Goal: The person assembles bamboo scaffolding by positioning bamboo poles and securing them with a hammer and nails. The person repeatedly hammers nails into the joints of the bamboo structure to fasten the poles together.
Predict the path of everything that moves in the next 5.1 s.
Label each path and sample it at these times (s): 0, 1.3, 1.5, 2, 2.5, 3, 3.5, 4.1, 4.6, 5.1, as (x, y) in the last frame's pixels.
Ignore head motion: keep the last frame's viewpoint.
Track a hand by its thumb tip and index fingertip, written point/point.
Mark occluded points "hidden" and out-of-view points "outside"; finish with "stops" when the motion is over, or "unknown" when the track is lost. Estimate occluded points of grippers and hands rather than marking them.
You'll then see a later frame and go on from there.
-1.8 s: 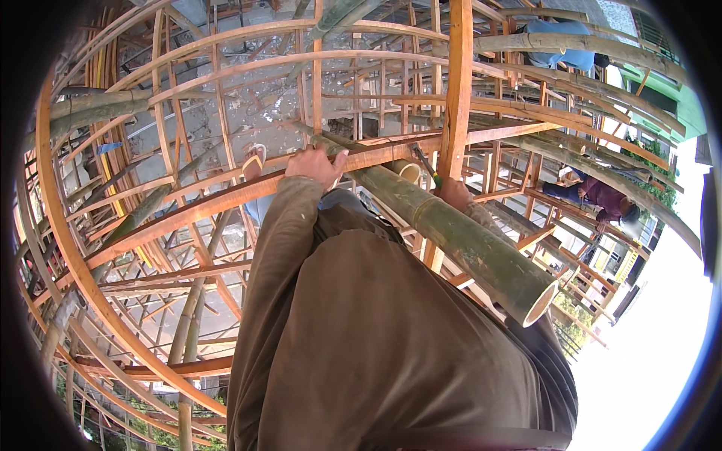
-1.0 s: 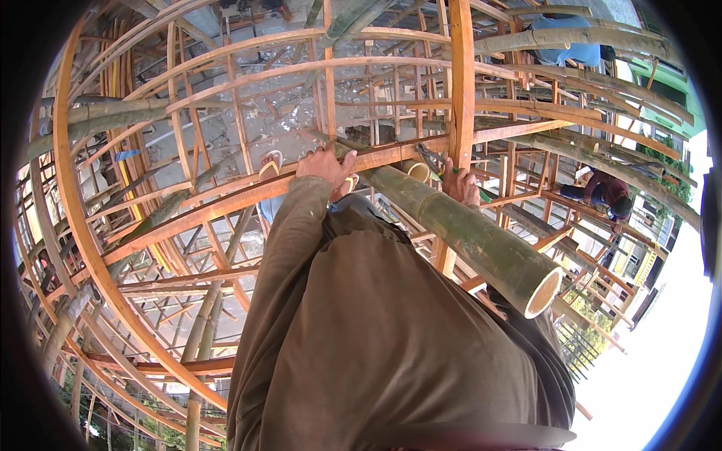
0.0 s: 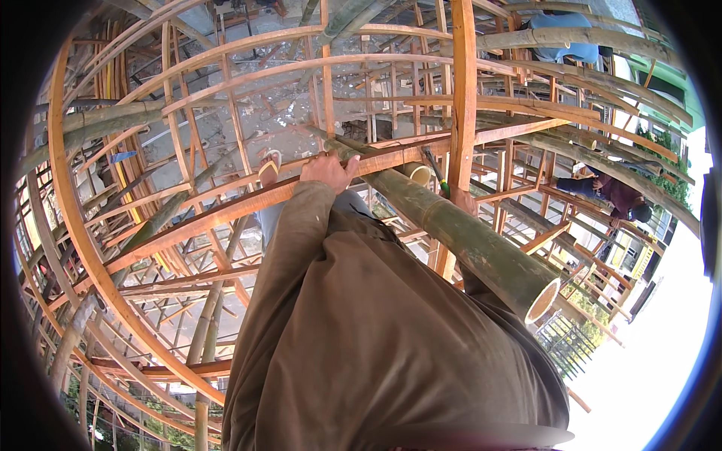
pincers with green and yellow handles: (437, 174) (440, 172) (438, 170) (437, 166) (443, 164) (450, 182) (425, 193) (396, 207) (398, 203) (390, 219)
left hand: (356, 160)/(332, 158) (356, 159)/(330, 156) (357, 159)/(331, 156) (356, 158)/(331, 156) (358, 158)/(333, 156) (357, 158)/(332, 156) (351, 157)/(324, 152) (337, 152)/(314, 154) (331, 151)/(310, 155) (346, 143)/(338, 137)
right hand: (439, 197)/(448, 189) (442, 190)/(450, 183) (444, 191)/(449, 181) (449, 179)/(454, 162) (454, 181)/(463, 172) (440, 213)/(448, 209) (402, 236)/(407, 234) (397, 232)/(401, 210) (401, 225)/(404, 204) (388, 235)/(391, 223)

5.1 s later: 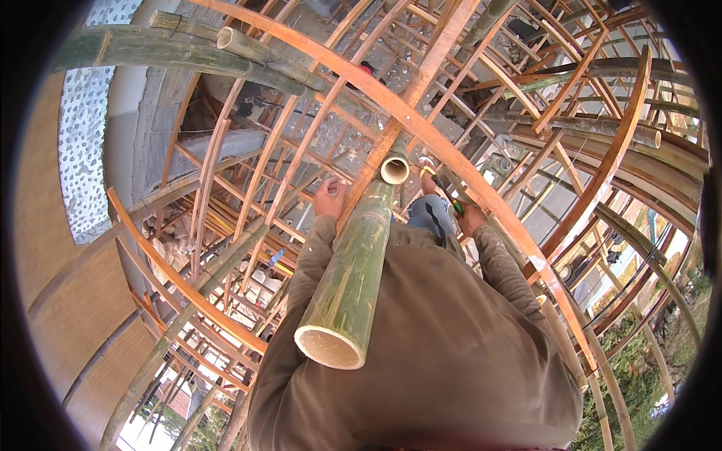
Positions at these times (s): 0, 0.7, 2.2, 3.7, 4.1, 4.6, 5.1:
pincers with green and yellow handles: (448, 197) (472, 206) hidden (419, 174) (413, 169) (419, 170) (451, 225)
left hand: (343, 181)/(339, 179) (374, 141)/(372, 141) (384, 165)/(377, 156) (321, 395)/(262, 304) (340, 399)/(268, 320) (361, 404)/(270, 316) (384, 396)/(284, 310)
right hand: (455, 214)/(454, 200) (477, 220)/(477, 208) (458, 235)/(464, 221) (428, 189)/(425, 170) (422, 177)/(421, 162) (431, 179)/(426, 164) (465, 234)/(450, 214)

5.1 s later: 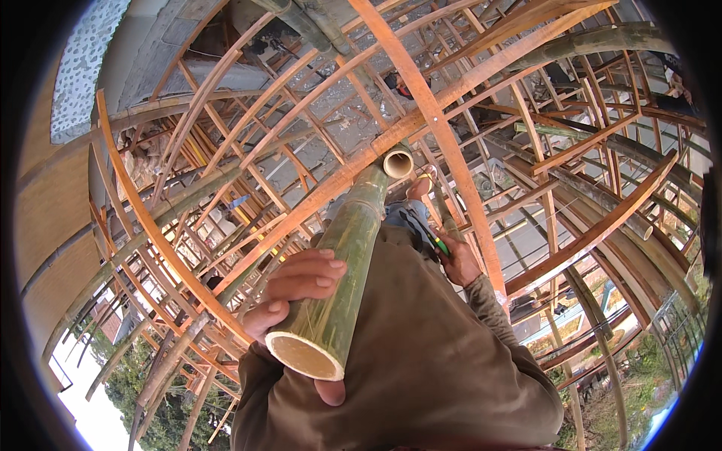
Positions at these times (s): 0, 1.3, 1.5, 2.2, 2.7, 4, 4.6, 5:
pincers with green and yellow handles: (432, 236) (430, 165) (431, 166) (431, 165) (428, 164) (427, 157) (427, 160) (428, 164)
left hand: (345, 407)/(264, 307) (341, 405)/(283, 315) stops
right hand: (443, 249)/(436, 225) (443, 183)/(438, 170) (443, 183)/(441, 170) (438, 179)/(436, 167) (436, 180)/(440, 173) (443, 176)/(446, 170) (441, 180)/(442, 170) (430, 180)/(431, 174)

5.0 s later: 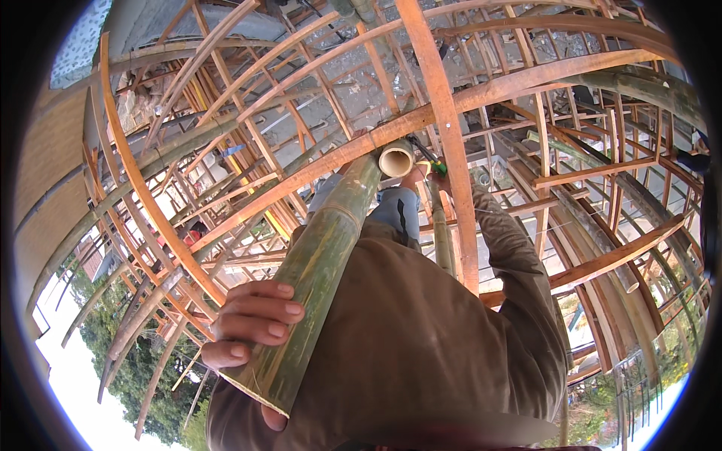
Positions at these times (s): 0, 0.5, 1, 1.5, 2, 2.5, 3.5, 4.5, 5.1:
pincers with green and yellow handles: (430, 159) (431, 158) (432, 157) (433, 158) (436, 162) (432, 178) (423, 217) (427, 193) (428, 199)
left hand: (288, 431)/(236, 351) (289, 429)/(234, 348) (289, 429)/(237, 349) (290, 427)/(237, 349) (291, 429)/(237, 351) (290, 429)/(235, 350) (262, 399)/(223, 299) (374, 117)/(363, 116) (377, 130)/(374, 122)
right hand: (428, 177)/(431, 171) (432, 169)/(436, 167) (440, 177)/(437, 172) (441, 176)/(442, 172) (427, 181)/(431, 177) (473, 203)/(477, 198) (425, 235)/(424, 211) (413, 203)/(411, 203) (416, 197)/(415, 194)

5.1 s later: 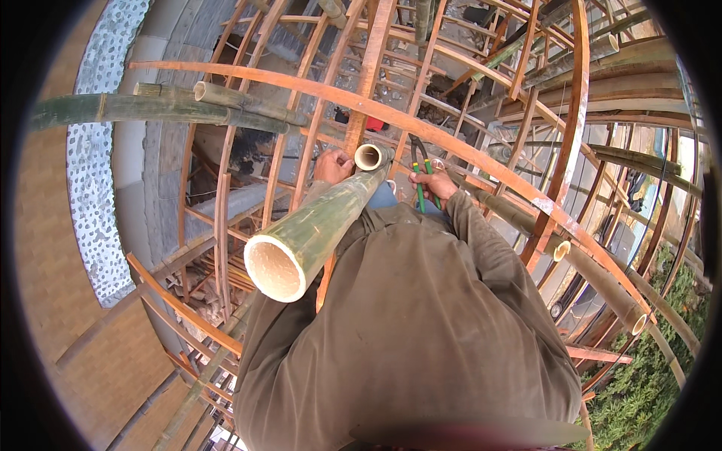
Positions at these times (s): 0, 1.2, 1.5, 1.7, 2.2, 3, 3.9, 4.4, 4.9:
pincers with green and yellow handles: (422, 167) (422, 167) (423, 167) (428, 166) (420, 165) (420, 168) (484, 196) (468, 205) (515, 265)
left hand: (350, 162)/(345, 160) (360, 167)/(346, 173) (322, 147)/(314, 159) (294, 149)/(299, 160) (304, 133)/(310, 143) (210, 180)/(224, 181) (244, 230)/(254, 232) (242, 165)/(248, 158) (262, 284)/(304, 178)
right hand: (413, 173)/(412, 174) (412, 170)/(410, 173) (414, 164)/(412, 171) (418, 155)/(416, 166) (409, 159)/(408, 167) (407, 174)/(410, 173) (481, 202)/(481, 204) (465, 222)/(469, 214) (503, 266)/(513, 267)

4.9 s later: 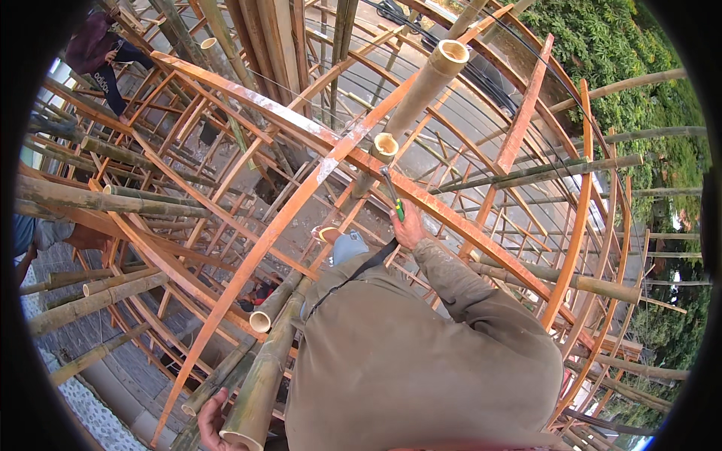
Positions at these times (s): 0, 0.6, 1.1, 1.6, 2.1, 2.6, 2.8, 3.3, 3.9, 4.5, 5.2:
pincers with green and yellow handles: (395, 198) (441, 195) (433, 201) (434, 202) (431, 207) (430, 209) (431, 208) (431, 206) (430, 211) (429, 215) (443, 223)
left hand: outside/(207, 401) (246, 421)/(210, 391) (238, 420)/(212, 399) (229, 418)/(217, 399) (228, 415)/(211, 396) (215, 421)/(175, 413) (250, 386)/(213, 373) (297, 228)/(274, 218) (289, 229)/(267, 227) (280, 217)/(269, 229) (292, 227)/(277, 236)
right hand: (393, 213)/(398, 200) (432, 209)/(451, 199) (431, 217)/(448, 200) (430, 216)/(447, 203) (428, 220)/(444, 208) (428, 221)/(443, 207) (429, 223)/(443, 209) (430, 221)/(444, 208) (426, 223)/(443, 214) (430, 230)/(443, 216) (439, 237)/(455, 225)

